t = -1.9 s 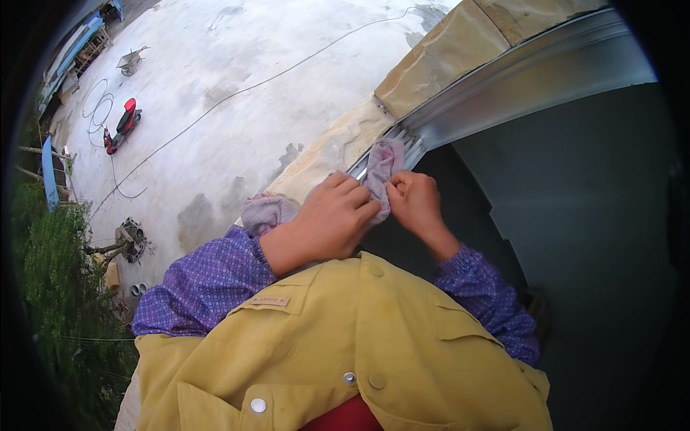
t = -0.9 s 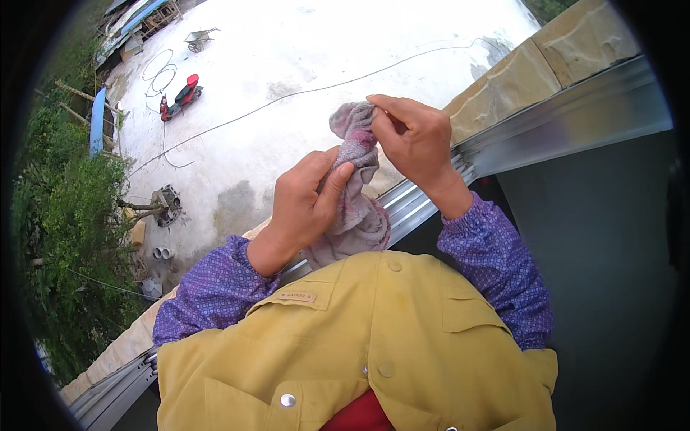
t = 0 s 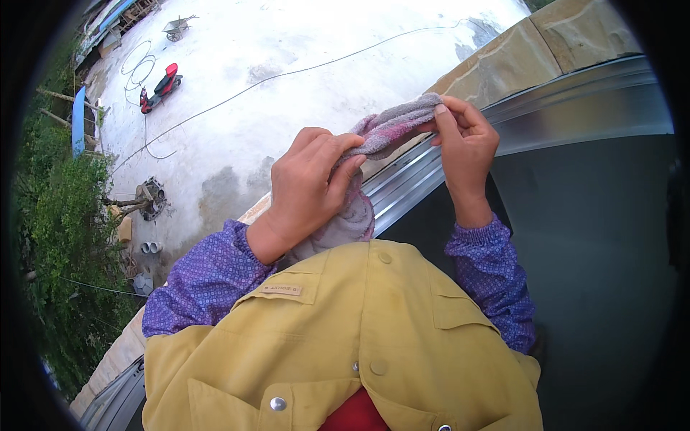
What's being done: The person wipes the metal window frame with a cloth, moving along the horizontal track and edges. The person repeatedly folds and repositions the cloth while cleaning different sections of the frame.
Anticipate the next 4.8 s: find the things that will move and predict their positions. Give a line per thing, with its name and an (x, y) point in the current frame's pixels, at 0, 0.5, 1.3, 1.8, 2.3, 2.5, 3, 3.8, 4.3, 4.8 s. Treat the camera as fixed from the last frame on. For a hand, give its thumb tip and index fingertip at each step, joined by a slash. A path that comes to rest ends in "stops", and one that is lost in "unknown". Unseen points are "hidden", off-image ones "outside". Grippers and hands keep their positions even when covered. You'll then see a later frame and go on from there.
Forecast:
grey and pink cleaning cloth: (372, 140) (422, 180) (391, 195) (427, 168) (395, 175) (398, 179) (375, 190) (361, 215) (360, 219) (364, 196)
left hand: (359, 159)/(359, 142) (405, 201)/(417, 189) (372, 225)/(382, 218) (394, 204)/(418, 185) (371, 186)/(388, 172) (376, 182)/(394, 168) (361, 194)/(372, 181) (352, 211)/(362, 201) (359, 213)/(366, 204) (348, 214)/(358, 196)
right hand: (438, 106)/(433, 99) (452, 174)/(455, 161) (385, 221)/(382, 194) (451, 174)/(455, 166) (411, 182)/(412, 174) (422, 174)/(427, 173) (391, 193)/(400, 193) (383, 204)/(376, 193) (393, 209)/(386, 202) (399, 187)/(395, 182)

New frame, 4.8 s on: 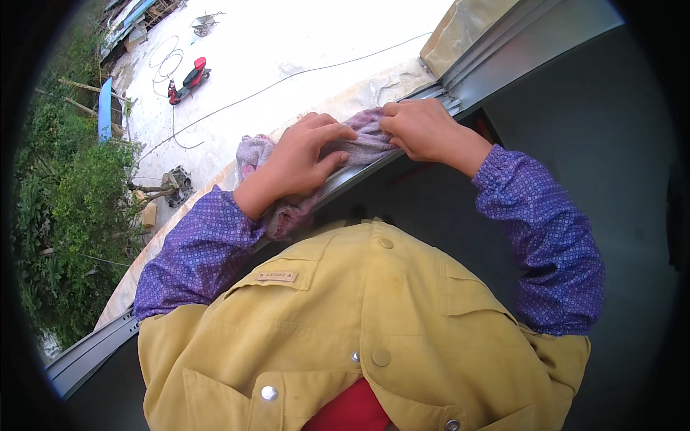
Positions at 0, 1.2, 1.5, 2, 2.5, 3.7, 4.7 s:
grey and pink cleaning cloth: (361, 142) (428, 119) (411, 121) (322, 134) (396, 133) (289, 170) (382, 131)
left hand: (342, 155)/(352, 137) (416, 153)/(426, 139) (415, 167)/(419, 158) (316, 166)/(325, 153) (371, 160)/(379, 130) (389, 193)/(391, 170) (372, 123)/(362, 111)
right hand: (400, 139)/(396, 134) (453, 121)/(462, 123) (420, 138)/(435, 141) (332, 153)/(342, 145) (474, 108)/(478, 96) (385, 131)/(389, 125) (439, 117)/(448, 115)

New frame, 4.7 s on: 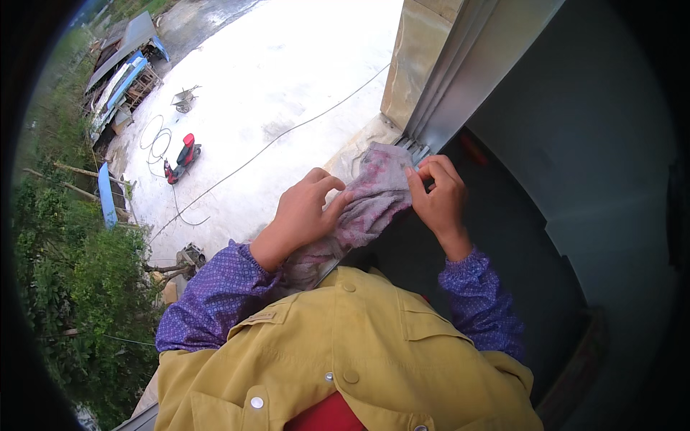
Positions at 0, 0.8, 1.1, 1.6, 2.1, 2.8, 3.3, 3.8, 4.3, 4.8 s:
grey and pink cleaning cloth: (361, 205) (369, 218) (366, 228) (374, 211) (389, 182) (397, 186) (386, 194) (389, 193) (377, 198) (387, 195)
left hand: (350, 201)/(340, 191) (363, 195)/(360, 190) (361, 193)/(355, 186) (388, 159)/(374, 157) (394, 141)/(381, 141) (396, 148)/(385, 147) (393, 151)/(386, 148) (388, 158)/(379, 157) (382, 164)/(370, 164) (390, 154)/(381, 156)
right hand: (409, 175)/(417, 169) (387, 173)/(396, 168) (388, 170)/(391, 164) (407, 166)/(408, 164) (416, 211)/(417, 209) (435, 219)/(436, 217) (432, 225)/(433, 222) stops

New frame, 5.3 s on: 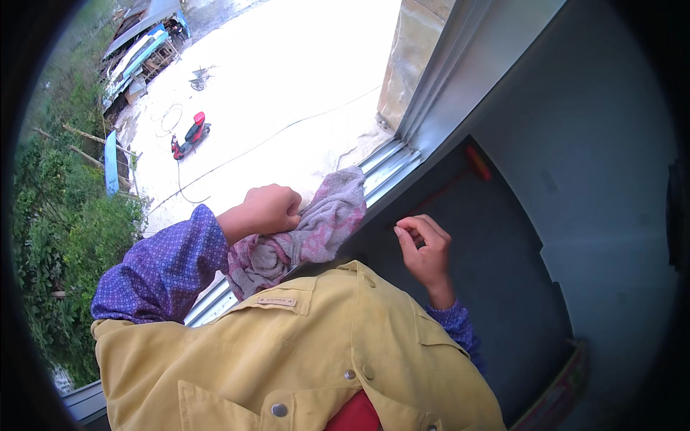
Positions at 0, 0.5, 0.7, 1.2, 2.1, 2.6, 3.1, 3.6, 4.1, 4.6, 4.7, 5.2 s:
grey and pink cleaning cloth: (313, 232) (348, 212) (400, 181) (419, 139) (413, 140) (388, 167) (388, 180) (374, 197) (384, 183) (395, 183) (395, 184) (373, 204)
left hand: (295, 219)/(286, 218) (359, 194)/(338, 202) (407, 196)/(391, 193) (410, 133)/(400, 131) (403, 140)/(393, 141) (402, 129)/(390, 133) (400, 150)/(388, 148) (357, 206)/(359, 194) (377, 185)/(381, 171) (382, 191)/(385, 170) (380, 195)/(380, 179) (365, 198)/(369, 177)
right hand: (400, 227)/(401, 225) (374, 211)/(379, 195) (388, 196)/(393, 184) (408, 164)/(426, 140) (399, 162)/(410, 145) (400, 163)/(405, 148) (408, 172)/(408, 164) (390, 205)/(391, 201) (397, 158)/(408, 150) (399, 157)/(418, 160) (398, 160)/(417, 164) (392, 190)/(391, 183)

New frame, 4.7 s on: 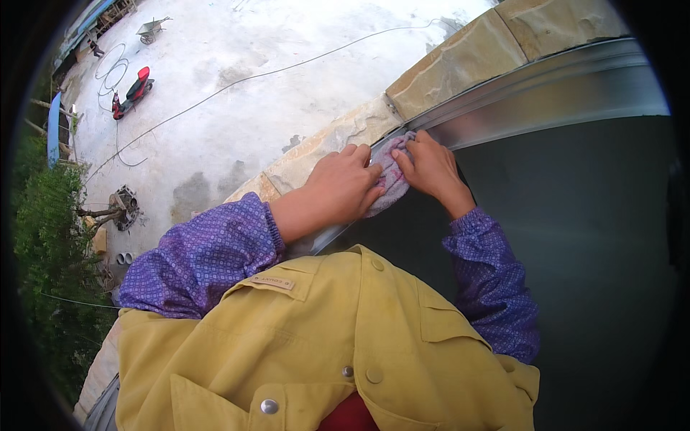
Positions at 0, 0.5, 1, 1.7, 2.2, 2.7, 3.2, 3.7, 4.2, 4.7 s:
grey and pink cleaning cloth: (388, 178) (371, 199) (388, 188) (396, 177) (398, 181) (400, 184) (409, 171) (404, 165) (410, 159) (413, 155)
left hand: (377, 190)/(377, 172) (365, 194)/(369, 172) (380, 180)/(383, 162) (388, 161)/(404, 144) (408, 147)/(408, 144) (411, 167)/(404, 162) (406, 179)/(393, 172) (382, 192)/(374, 174) (410, 181)/(402, 138) (408, 179)/(400, 136)
right hand: (392, 154)/(407, 159) (390, 186)/(389, 179) (412, 156)/(414, 146) (424, 174)/(422, 169) (422, 176)/(421, 170) (422, 178)/(422, 174) (421, 185)/(421, 183) (406, 179)/(418, 167) (415, 176)/(415, 177) (416, 176)/(414, 173)

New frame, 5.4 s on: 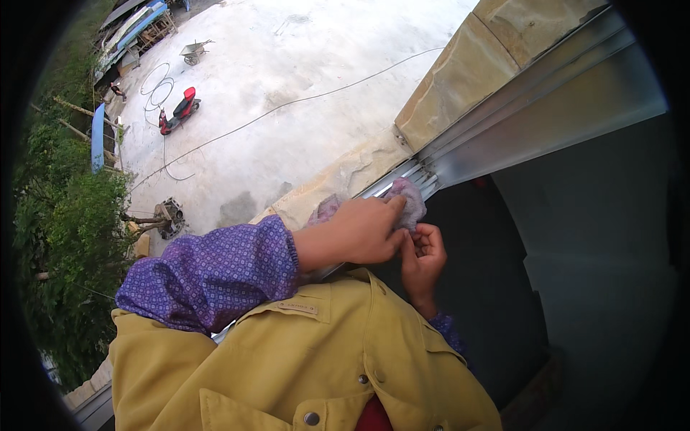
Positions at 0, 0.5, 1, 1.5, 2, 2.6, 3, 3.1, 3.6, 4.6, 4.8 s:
grey and pink cleaning cloth: (404, 205) (396, 228) (418, 202) (383, 228) (362, 230) (368, 230) (344, 244) (341, 245) (350, 238) (255, 297) (242, 305)
left hand: (401, 234)/(397, 199) (428, 207)/(423, 171) (413, 227)/(412, 187) (438, 202)/(424, 175) (394, 211)/(382, 198) (400, 209)/(390, 192) (354, 243)/(335, 232) (360, 235)/(347, 222) (352, 242)/(351, 220) (250, 311)/(235, 305) (244, 321)/(228, 314)
right hand: (402, 231)/(409, 230) (416, 217)/(419, 216) (402, 227)/(408, 228) (408, 219)/(414, 222) (394, 225)/(402, 223) (396, 225)/(403, 224) (367, 239)/(374, 233) (372, 236)/(379, 232) (370, 241)/(378, 239) (263, 299)/(278, 295) (253, 307)/(264, 299)

